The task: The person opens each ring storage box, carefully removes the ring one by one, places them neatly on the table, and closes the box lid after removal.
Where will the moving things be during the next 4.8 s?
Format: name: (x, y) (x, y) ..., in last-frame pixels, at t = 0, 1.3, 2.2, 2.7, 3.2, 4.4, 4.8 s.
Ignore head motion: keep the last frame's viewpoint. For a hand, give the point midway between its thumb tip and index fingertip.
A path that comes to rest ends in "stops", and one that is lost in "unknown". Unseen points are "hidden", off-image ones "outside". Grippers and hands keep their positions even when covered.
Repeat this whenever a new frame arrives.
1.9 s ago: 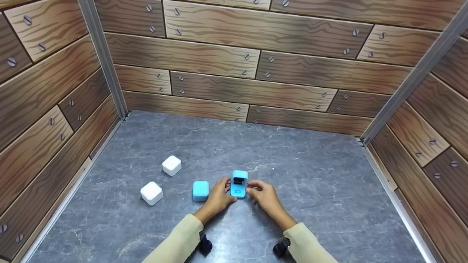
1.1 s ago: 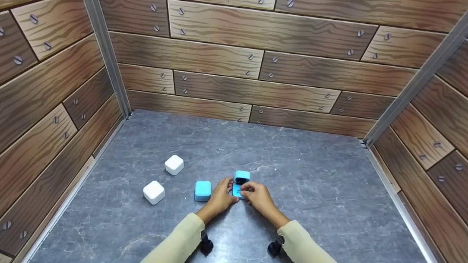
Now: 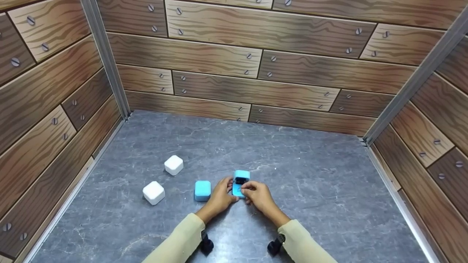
small silver ring: (240, 191) (243, 196) (239, 214) stops
right hand: (248, 191) (250, 195) (246, 213) (246, 214) (245, 210) (257, 173) (251, 174)

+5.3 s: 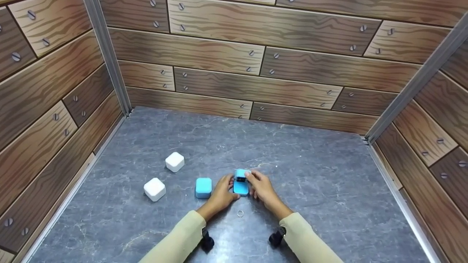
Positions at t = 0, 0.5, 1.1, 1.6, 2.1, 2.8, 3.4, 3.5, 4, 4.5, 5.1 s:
left hand: (244, 187) (245, 187) (245, 188) (245, 188) (245, 188) (246, 179) (232, 168) (226, 167) (198, 169) (173, 174) (163, 186)
right hand: (252, 175) (252, 176) (251, 183) (250, 186) (250, 186) (257, 180) (249, 167) (244, 166) (215, 166) (190, 172) (177, 183)

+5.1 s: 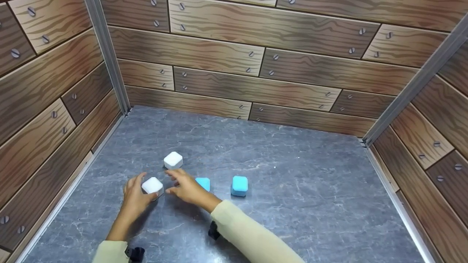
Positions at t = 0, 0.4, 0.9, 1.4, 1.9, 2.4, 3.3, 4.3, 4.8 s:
white ring box: (153, 188) (152, 188) (154, 189) (155, 194) (158, 201) (165, 213) (183, 224) (213, 223) (228, 223)
left hand: (161, 186) (160, 189) (161, 191) (163, 194) (167, 201) (174, 212) (192, 224) (221, 224) (235, 226)
right hand: (175, 182) (172, 184) (169, 187) (168, 193) (171, 201) (177, 213) (194, 224) (223, 224) (237, 225)

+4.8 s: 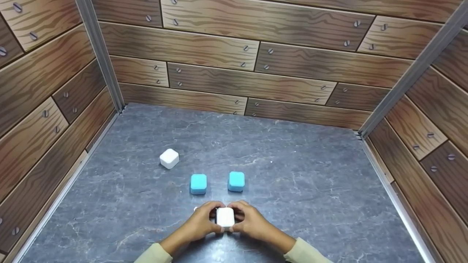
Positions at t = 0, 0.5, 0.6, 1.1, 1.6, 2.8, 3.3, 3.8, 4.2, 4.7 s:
white ring box: (225, 218) (238, 219) (242, 219) (254, 214) (264, 205) (272, 185) stops
left hand: (232, 221) (245, 222) (248, 221) (260, 217) (269, 207) (277, 186) (273, 184) stops
right hand: (235, 220) (247, 220) (250, 219) (263, 215) (272, 206) (281, 187) (280, 184) (279, 185) (280, 183) (281, 179)

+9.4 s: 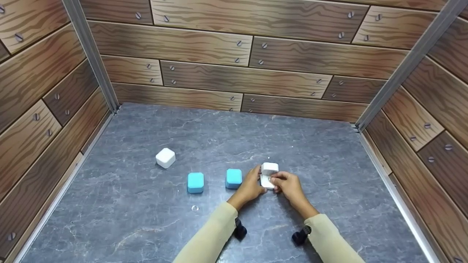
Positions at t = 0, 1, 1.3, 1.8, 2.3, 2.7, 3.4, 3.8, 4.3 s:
small silver ring: (269, 179) (273, 197) (271, 203) (270, 207) stops
right hand: (276, 180) (279, 197) (278, 202) (276, 206) (277, 198) (279, 187) (284, 172) (280, 167) (277, 166)

